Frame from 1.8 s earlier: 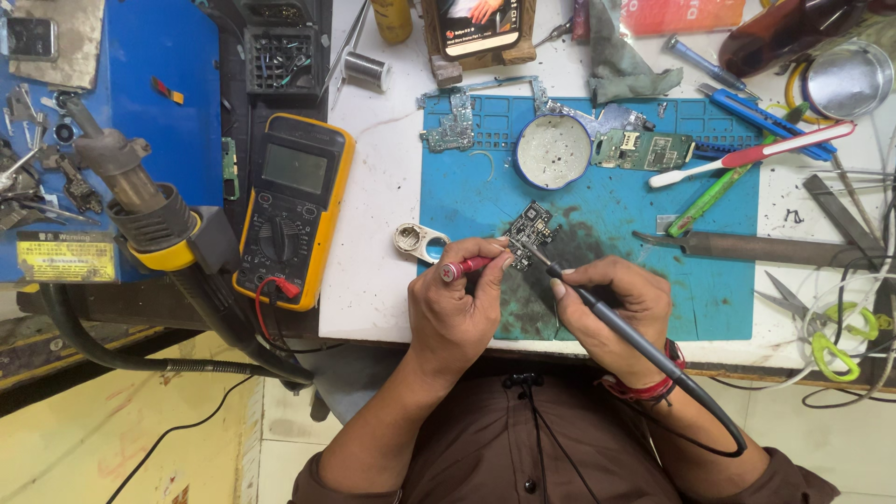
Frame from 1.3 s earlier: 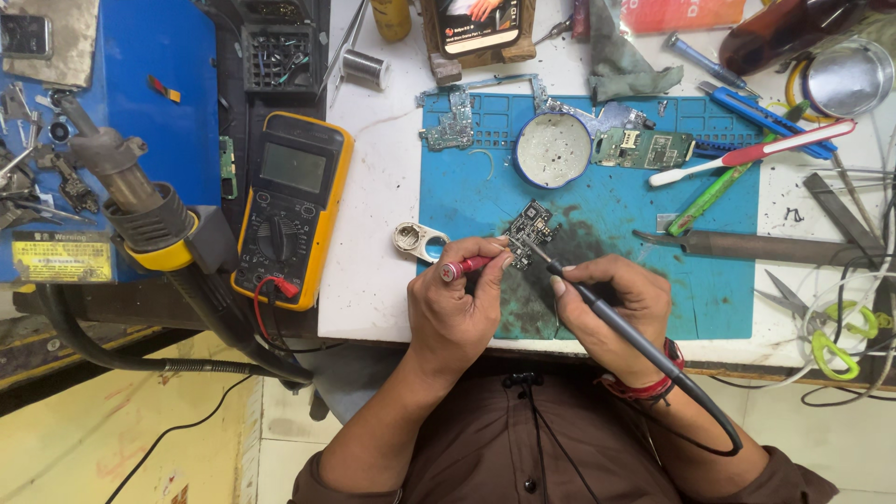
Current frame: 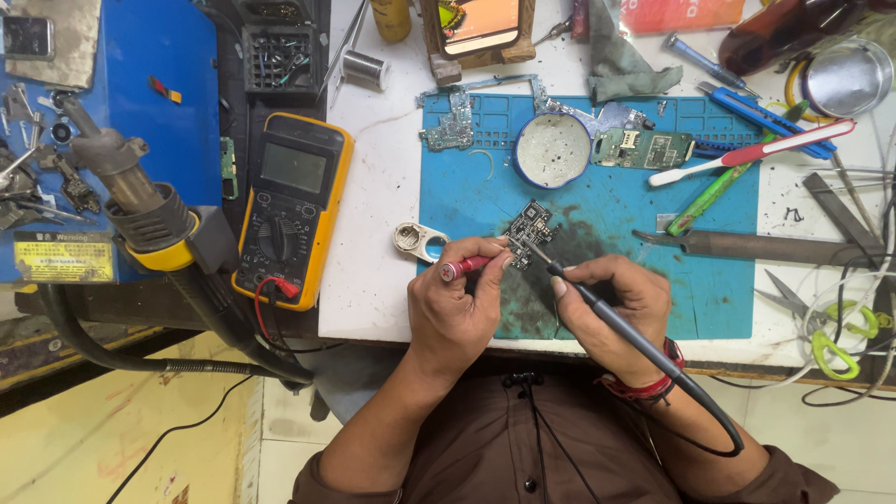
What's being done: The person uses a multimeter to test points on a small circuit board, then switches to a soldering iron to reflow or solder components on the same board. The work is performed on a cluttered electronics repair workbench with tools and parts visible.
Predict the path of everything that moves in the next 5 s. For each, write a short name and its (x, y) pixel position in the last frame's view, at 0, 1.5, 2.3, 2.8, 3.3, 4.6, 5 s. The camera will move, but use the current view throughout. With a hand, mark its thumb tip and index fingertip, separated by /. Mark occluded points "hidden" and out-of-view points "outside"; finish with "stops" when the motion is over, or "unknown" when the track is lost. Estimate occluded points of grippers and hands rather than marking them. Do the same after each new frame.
soldering iron with dark grey handle: (613, 321) (616, 314) (565, 286) (590, 279) (624, 313) stops
right hand: (562, 279)/(570, 273) (566, 272)/(565, 247) (533, 269)/(541, 230) (552, 268)/(581, 225) (557, 274)/(569, 271) stops

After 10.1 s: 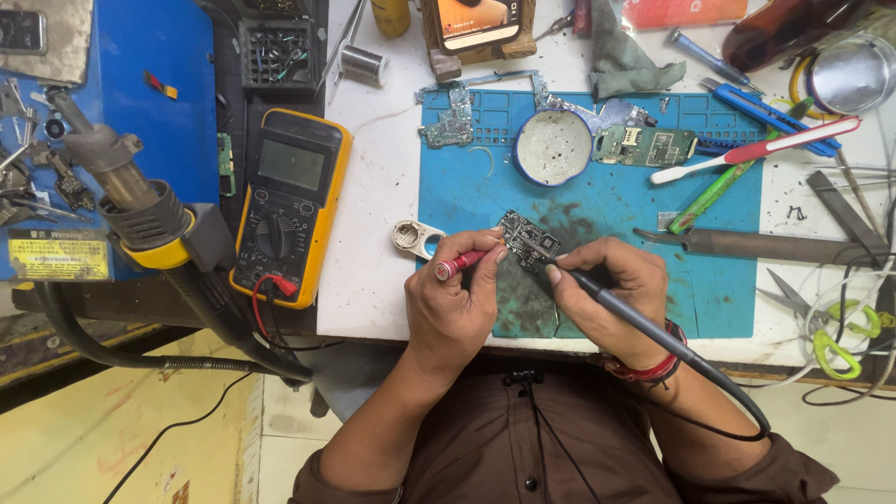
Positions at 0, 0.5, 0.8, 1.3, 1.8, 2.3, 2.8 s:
small black circuit board: (528, 239) (528, 240) (523, 236) (492, 250) (535, 259) (538, 251) (533, 257)
soldering iron with dark grey handle: (623, 311) (625, 313) (587, 302) (543, 324) (579, 318) (621, 310) (647, 323)
red-handled precision tool: (463, 260) (462, 260) (462, 255) (409, 261) (435, 242) (462, 248) (465, 258)
left hand: (501, 248)/(489, 242) (499, 247)/(487, 241) (497, 246)/(489, 239) (450, 251)/(445, 238) (480, 238)/(474, 226) (507, 246)/(500, 235) (508, 255)/(504, 248)
right hand: (555, 269)/(565, 265) (558, 270)/(567, 264) (554, 272)/(551, 238) (508, 294)/(517, 248) (541, 294)/(561, 232) (579, 269)/(609, 219) (579, 284)/(586, 274)

